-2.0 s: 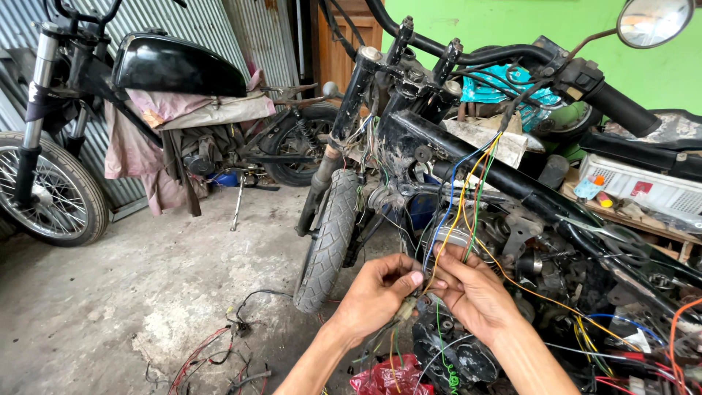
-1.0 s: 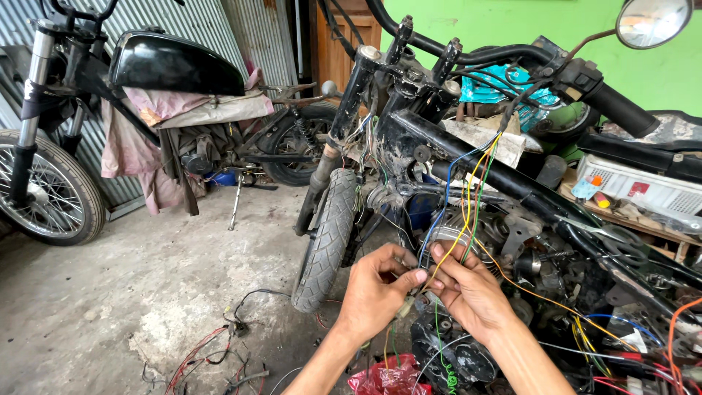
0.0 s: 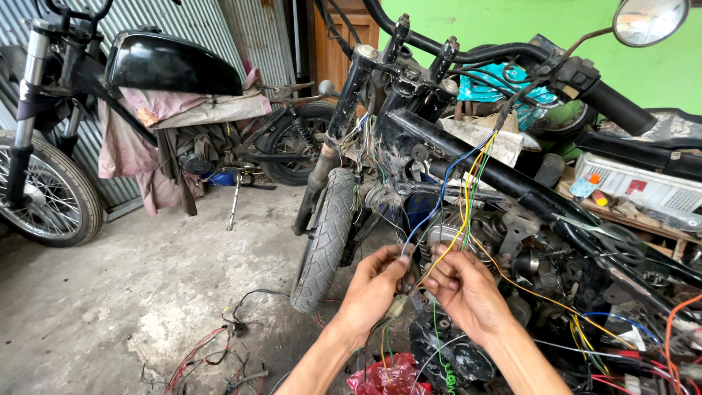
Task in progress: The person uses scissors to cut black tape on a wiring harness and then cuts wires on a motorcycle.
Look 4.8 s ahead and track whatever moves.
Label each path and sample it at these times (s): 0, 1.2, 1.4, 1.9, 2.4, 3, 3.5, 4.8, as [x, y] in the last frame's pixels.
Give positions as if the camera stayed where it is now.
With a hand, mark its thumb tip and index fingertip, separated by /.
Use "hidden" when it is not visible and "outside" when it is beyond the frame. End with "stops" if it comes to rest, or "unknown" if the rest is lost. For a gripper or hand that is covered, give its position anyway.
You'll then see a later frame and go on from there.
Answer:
multicolored wiring harness: [450, 225] [447, 222] [448, 223] [455, 219] [460, 211] [458, 213] [459, 213] [472, 222]
left hand: [407, 259]/[417, 254] [399, 278]/[404, 251] [402, 275]/[408, 258] [412, 298]/[417, 268] [429, 303]/[428, 272] [441, 280]/[429, 276] [411, 254]/[410, 266] [421, 276]/[417, 281]
right hand: [437, 253]/[439, 254] [441, 249]/[445, 250] [442, 250]/[444, 250] [440, 250]/[455, 264] [442, 249]/[461, 268] [442, 253]/[454, 261] [460, 254]/[453, 264] [462, 273]/[450, 275]

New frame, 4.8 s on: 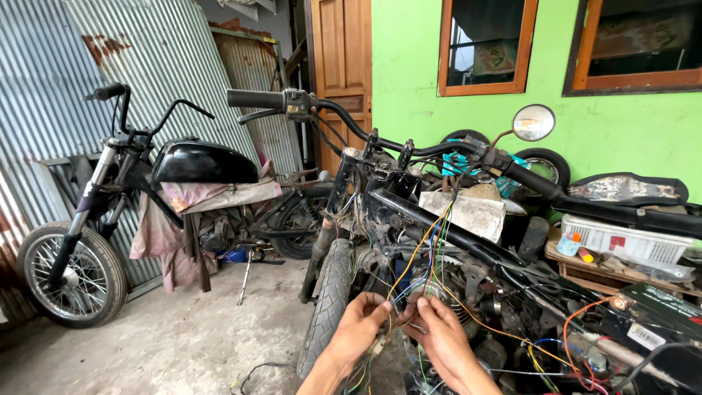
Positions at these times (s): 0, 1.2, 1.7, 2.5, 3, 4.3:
multicolored wiring harness: [422, 263] [412, 258] [407, 259] [399, 257] stops
black-handled scissors: hidden hidden hidden [503, 200] hidden [397, 321]
left hand: [390, 304]/[389, 308] [381, 295]/[378, 303] [380, 310]/[378, 318] [373, 307]/[373, 315] [377, 307]/[370, 315] [369, 299]/[361, 311]
right hand: [421, 302]/[413, 303] [411, 295]/[407, 303] [501, 235]/[506, 240] [513, 217]/[520, 205] unknown

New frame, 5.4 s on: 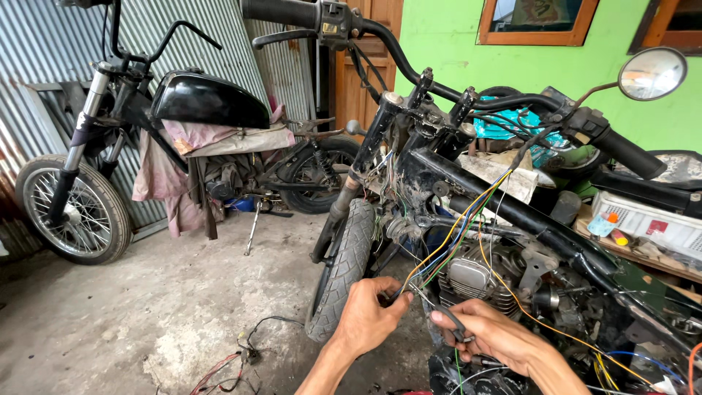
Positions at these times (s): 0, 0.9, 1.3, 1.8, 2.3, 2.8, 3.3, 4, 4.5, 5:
multicolored wiring harness: [450, 239] [453, 243] [456, 243] [451, 232] [463, 225] [467, 227] [483, 233] [519, 246] [529, 242] [537, 236]
black-handled scissors: [441, 311] [434, 308] [429, 307] [465, 360] [468, 368] [492, 336] [500, 275] [530, 310] [570, 314] [596, 319]
left hand: [410, 292]/[398, 310] [408, 291]/[392, 307] [411, 306]/[413, 312] [398, 294]/[394, 315] [397, 282]/[400, 309] [403, 288]/[413, 303] [425, 313]/[430, 326] [513, 364]/[515, 363] [501, 265]/[505, 280] [487, 226]/[491, 229]
right hand: [431, 317]/[448, 337] [427, 317]/[461, 329] [423, 323]/[450, 337] [468, 381]/[501, 386] outside [486, 358]/[493, 366] [476, 285]/[502, 269] [514, 319]/[532, 309] [547, 325]/[573, 314] [570, 328]/[604, 316]

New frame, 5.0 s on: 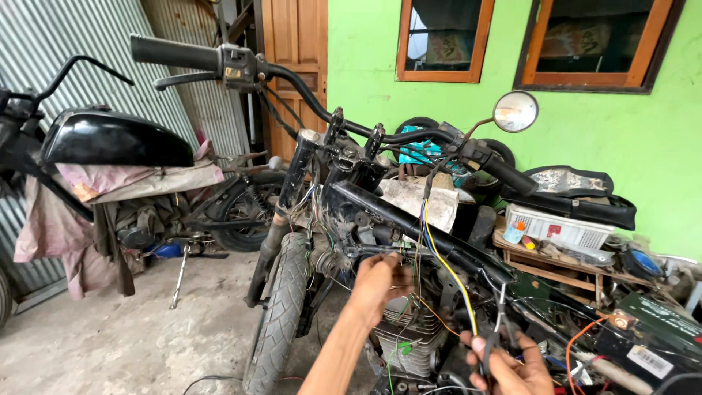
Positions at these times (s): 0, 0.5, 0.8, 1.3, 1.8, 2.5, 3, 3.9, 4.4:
multicolored wiring harness: [441, 261] [442, 256] [440, 260] [436, 258] [432, 265] [420, 272] [421, 266] [427, 262] [420, 265]
black-handled scissors: [496, 332] [499, 331] [492, 334] [494, 331] [466, 337] [449, 334] [430, 339] stops
left hand: [398, 256]/[402, 258] [398, 255]/[399, 254] [420, 255]/[420, 259] [384, 244]/[393, 258] [401, 263]/[403, 264] [408, 236]/[411, 230] [427, 212]/[422, 213] [427, 209]/[428, 216] [379, 213]/[378, 222]
right hand: [476, 345]/[502, 328] [476, 347]/[497, 325] [470, 348]/[489, 325] [473, 350]/[493, 323] [445, 351]/[465, 328] [434, 350]/[462, 332] [415, 364]/[444, 339] [425, 364]/[449, 336] [426, 364]/[451, 338]

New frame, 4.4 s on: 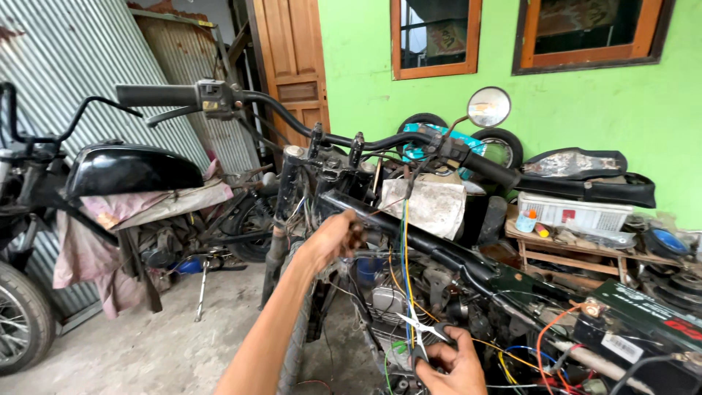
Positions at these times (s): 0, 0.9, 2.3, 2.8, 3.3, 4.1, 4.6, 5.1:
multicolored wiring harness: [405, 263] [412, 264] [414, 260] [423, 251] [410, 264] [409, 262] [408, 263] [414, 262]
black-handled scissors: [421, 332] [443, 329] [465, 328] [489, 324] [446, 333] [417, 343] [414, 341] [430, 325]
left hand: [355, 219]/[353, 228] [336, 309]/[335, 315] [360, 253]/[367, 254] [346, 249]/[350, 261] [379, 225]/[381, 224] [413, 223]/[405, 214] [407, 216]/[407, 208] [408, 206]/[410, 205]
right hand: [414, 358]/[438, 331] [427, 350]/[446, 324] [448, 347]/[462, 319] [471, 348]/[481, 317] [433, 356]/[449, 326] [412, 362]/[434, 337] [407, 368]/[433, 338] [419, 348]/[447, 326]

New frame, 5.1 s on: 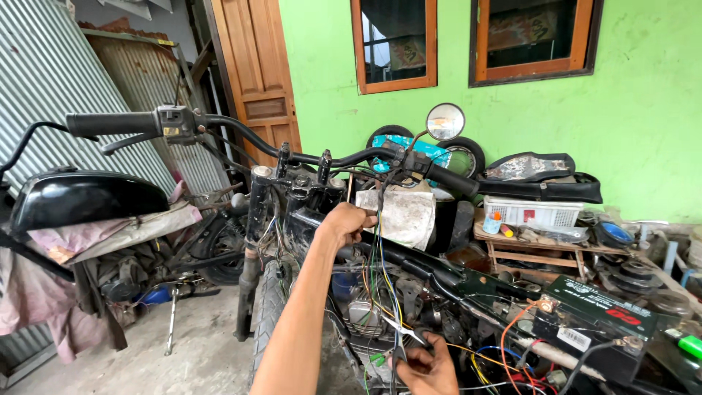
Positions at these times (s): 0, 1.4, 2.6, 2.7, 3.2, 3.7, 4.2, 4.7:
multicolored wiring harness: [382, 274] [394, 281] [391, 280] [390, 280] [399, 275] [396, 270] [394, 274] [392, 280]
black-handled scissors: [401, 335] [409, 341] [422, 339] [422, 338] [438, 335] [446, 334] [433, 344] [428, 340]
left hand: [372, 220]/[374, 219] [386, 253]/[374, 252] [342, 294]/[344, 298] [349, 294]/[345, 293] [375, 264]/[375, 273] [328, 244]/[332, 248] [345, 257]/[342, 241] [364, 243]/[369, 236]
right hand: [392, 358]/[418, 334] [403, 369]/[427, 341] [410, 365]/[432, 339] [412, 363]/[434, 338] [424, 354]/[438, 329] [433, 352]/[448, 330] [422, 362]/[440, 336] [417, 365]/[439, 337]

